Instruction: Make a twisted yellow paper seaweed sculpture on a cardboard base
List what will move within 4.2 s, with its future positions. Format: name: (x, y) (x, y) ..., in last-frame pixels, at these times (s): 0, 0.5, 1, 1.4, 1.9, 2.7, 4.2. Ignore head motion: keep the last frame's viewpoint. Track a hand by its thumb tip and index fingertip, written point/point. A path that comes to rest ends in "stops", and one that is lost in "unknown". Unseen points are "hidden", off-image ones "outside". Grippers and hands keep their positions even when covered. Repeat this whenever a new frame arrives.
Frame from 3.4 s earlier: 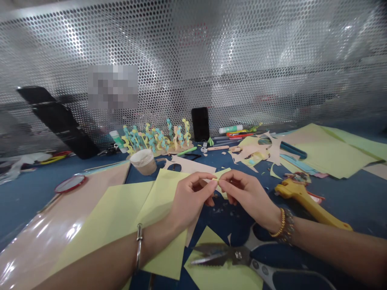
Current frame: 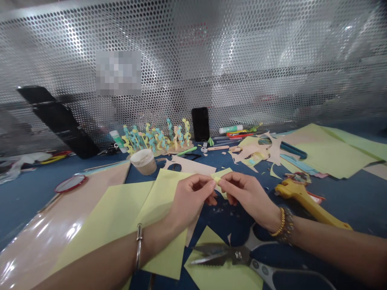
narrow yellow paper strip: (217, 180) (216, 178) (216, 179) (217, 180) (217, 179) (216, 179) (234, 197)
left hand: (217, 180)/(216, 187) (215, 179)/(214, 186) (215, 181)/(215, 187) (217, 183)/(217, 188) (215, 179)/(216, 187) (216, 179)/(214, 186) (218, 185)/(219, 178)

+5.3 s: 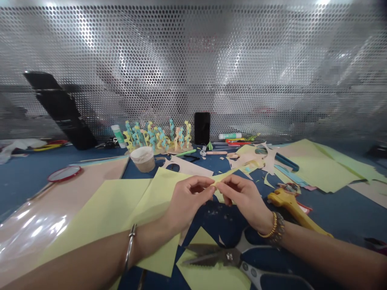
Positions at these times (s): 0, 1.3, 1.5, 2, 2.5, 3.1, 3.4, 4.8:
narrow yellow paper strip: (227, 175) (221, 170) (219, 171) (214, 183) stops
right hand: (217, 183)/(219, 191) (217, 181)/(222, 193) (221, 178)/(222, 183) (217, 184)/(214, 185) (217, 185)/(218, 190) stops

